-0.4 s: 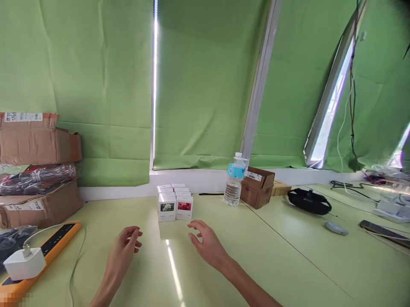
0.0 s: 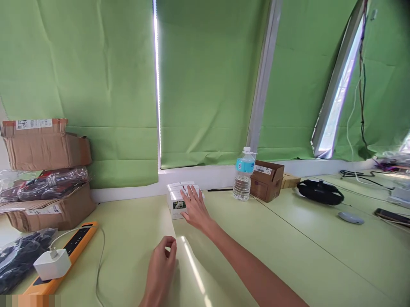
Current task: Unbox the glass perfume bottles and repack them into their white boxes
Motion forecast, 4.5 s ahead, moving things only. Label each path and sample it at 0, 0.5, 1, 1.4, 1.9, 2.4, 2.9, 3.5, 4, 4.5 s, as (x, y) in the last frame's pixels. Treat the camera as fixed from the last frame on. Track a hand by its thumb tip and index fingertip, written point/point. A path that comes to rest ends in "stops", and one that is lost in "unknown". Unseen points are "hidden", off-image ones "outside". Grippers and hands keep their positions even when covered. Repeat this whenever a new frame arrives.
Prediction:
white perfume box with green and white flower picture: (178, 207) (179, 216) (189, 240) (198, 255) (201, 263) (200, 259) (195, 255) stops
left hand: (176, 241)/(177, 245) (169, 239)/(165, 232) (185, 257)/(187, 242) (207, 280)/(198, 239) (212, 291)/(197, 248) (210, 280)/(195, 246) (206, 275)/(191, 242) (205, 277)/(195, 244) (203, 270)/(191, 240) (203, 275)/(193, 242)
right hand: (183, 213)/(182, 193) (186, 219)/(179, 213) (203, 233)/(198, 222) (206, 247)/(199, 239) (210, 256)/(202, 247) (213, 251)/(203, 242) (209, 242)/(206, 242) (208, 252)/(203, 256) (208, 253)/(207, 259) (206, 258)/(202, 258)

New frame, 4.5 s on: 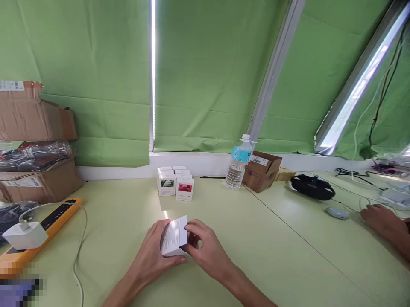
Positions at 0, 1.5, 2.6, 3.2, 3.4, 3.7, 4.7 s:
white perfume box with green and white flower picture: (174, 237) (179, 244) (183, 238) (180, 232) (180, 231) (177, 229) (141, 206)
round glass perfume bottle: hidden hidden (195, 233) (197, 226) (197, 226) (193, 219) (189, 225)
silver perfume bottle cap: hidden hidden (201, 232) (204, 227) (203, 226) (203, 219) (199, 211)
left hand: (180, 256)/(174, 225) (184, 272)/(178, 229) (172, 247)/(187, 221) (170, 240)/(182, 218) (169, 238)/(181, 217) (165, 236)/(177, 214) (143, 207)/(138, 205)
right hand: (184, 241)/(180, 241) (186, 251)/(182, 251) (190, 239)/(195, 241) (196, 230)/(196, 235) (196, 228)/(196, 233) (197, 220)/(198, 226) (200, 215)/(202, 219)

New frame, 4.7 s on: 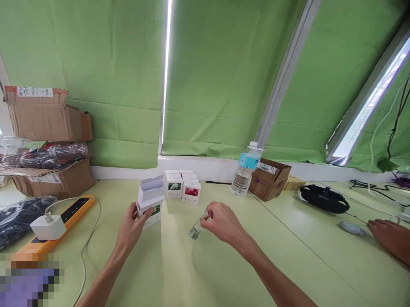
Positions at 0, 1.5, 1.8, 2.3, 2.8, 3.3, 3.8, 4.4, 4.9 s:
round glass perfume bottle: (196, 229) (184, 231) (183, 229) (184, 230) (183, 229) (184, 229) (185, 229) (207, 207) (214, 197)
silver perfume bottle cap: (206, 216) (206, 214) (199, 231) stops
small clear bottle stopper: hidden hidden hidden (187, 218) (192, 211) (205, 232) stops
left hand: (153, 209)/(147, 206) (181, 234)/(181, 224) (180, 233)/(179, 224) (180, 233)/(178, 224) (180, 233)/(178, 224) (180, 234)/(178, 224) (180, 231)/(177, 223) (176, 225)/(175, 225) (177, 226)/(176, 227)
right hand: (207, 219)/(209, 224) (203, 223)/(202, 218) (203, 239)/(197, 236) (185, 222)/(185, 213) (195, 214)/(191, 214) (210, 237)/(206, 242) (192, 233)/(188, 217) (210, 208)/(208, 206) (218, 206)/(215, 198)

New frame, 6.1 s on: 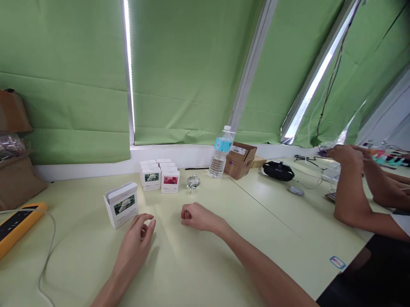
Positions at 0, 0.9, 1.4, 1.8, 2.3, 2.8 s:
white perfume box with green and white flower picture: (122, 206) (122, 205) (159, 220) (134, 212) (169, 240) (173, 248)
white folded cardboard insert: hidden hidden (167, 215) (174, 193) (192, 182) (175, 222)
left hand: (156, 221)/(155, 221) (126, 210)/(111, 201) (144, 227)/(154, 213) (138, 218)/(137, 204) (148, 218)/(153, 227) (157, 223)/(154, 221)
right hand: (186, 222)/(186, 218) (192, 194)/(191, 196) (174, 213)/(166, 206) (194, 187)/(192, 186) (200, 184)/(199, 183) (183, 195)/(182, 194)

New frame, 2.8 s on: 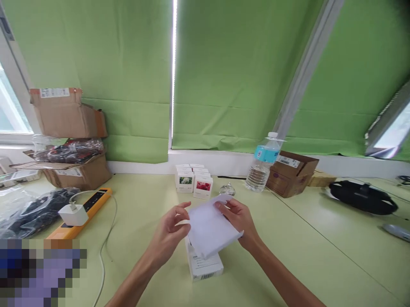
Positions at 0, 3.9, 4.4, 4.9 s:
white perfume box with green and white flower picture: (205, 263) (205, 263) (205, 263) (193, 221)
white folded cardboard insert: (211, 227) (122, 194) stops
right hand: (218, 203)/(215, 202) (213, 210)/(207, 210) (200, 227)/(205, 214) (192, 249)/(200, 208)

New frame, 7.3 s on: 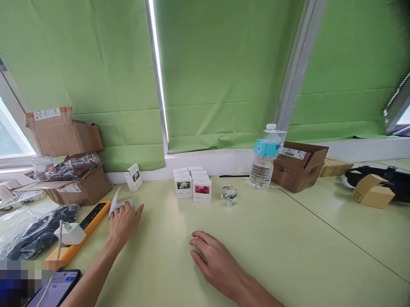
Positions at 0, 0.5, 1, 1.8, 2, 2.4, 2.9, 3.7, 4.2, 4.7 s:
white perfume box with red flower picture: (202, 192) (202, 192) (202, 192) (192, 214) (187, 227) (183, 226) (184, 230) (181, 225) stops
white folded cardboard insert: (120, 205) (115, 205) (117, 204) (112, 211) stops
left hand: (143, 206)/(131, 208) (125, 209)/(120, 212) (132, 205)/(121, 205) (178, 232)/(176, 208) (184, 243)/(178, 208) (187, 241)/(182, 215) (187, 246)/(181, 218) (184, 239)/(177, 216) (184, 240)/(177, 216) (184, 242)/(179, 217)
right hand: (196, 252)/(189, 248) (196, 250)/(189, 245) (208, 200)/(206, 185) (199, 217)/(192, 212) (196, 226)/(187, 221) (191, 219)/(188, 209) (191, 226)/(190, 215) (194, 221)/(192, 217) (191, 223)/(188, 230) (192, 232)/(189, 236)

